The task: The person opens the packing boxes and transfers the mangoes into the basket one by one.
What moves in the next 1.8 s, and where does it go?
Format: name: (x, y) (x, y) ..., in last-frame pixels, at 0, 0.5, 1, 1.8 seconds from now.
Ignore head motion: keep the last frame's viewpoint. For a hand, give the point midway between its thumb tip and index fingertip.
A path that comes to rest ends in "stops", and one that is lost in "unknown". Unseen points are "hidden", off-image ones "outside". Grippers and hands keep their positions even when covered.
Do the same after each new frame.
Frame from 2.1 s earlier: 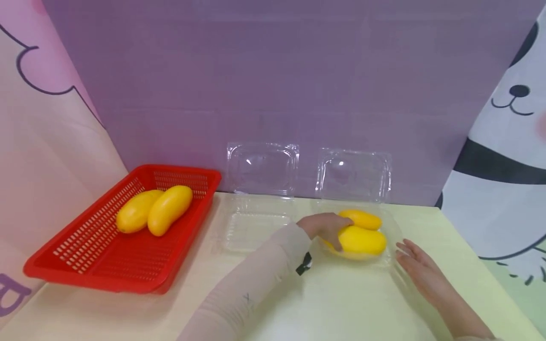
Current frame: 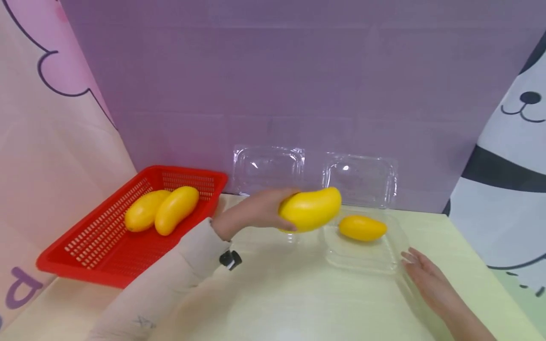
large yellow mango: (309, 209) (278, 208) (256, 210) hidden
left hand: (303, 213) (273, 212) (250, 213) unknown

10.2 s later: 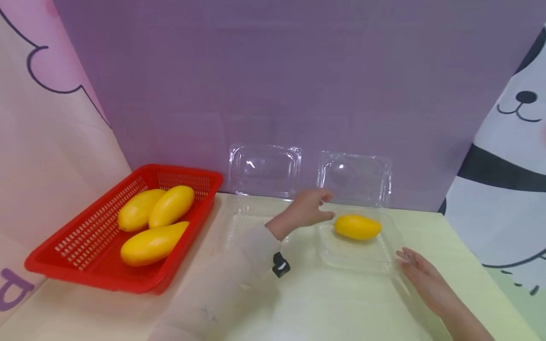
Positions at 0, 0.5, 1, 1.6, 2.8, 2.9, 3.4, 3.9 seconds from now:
left hand: (335, 207) (344, 219) (350, 221) (357, 225) (358, 228) stops

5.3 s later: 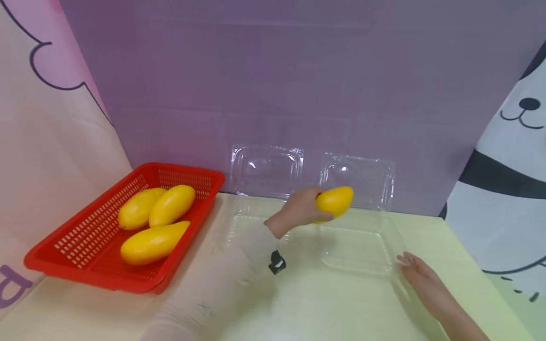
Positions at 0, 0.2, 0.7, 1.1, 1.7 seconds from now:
small yellow mango: (333, 204) (325, 201) (304, 201) (290, 196) (244, 187)
left hand: (331, 209) (325, 206) (304, 204) (291, 199) (244, 191)

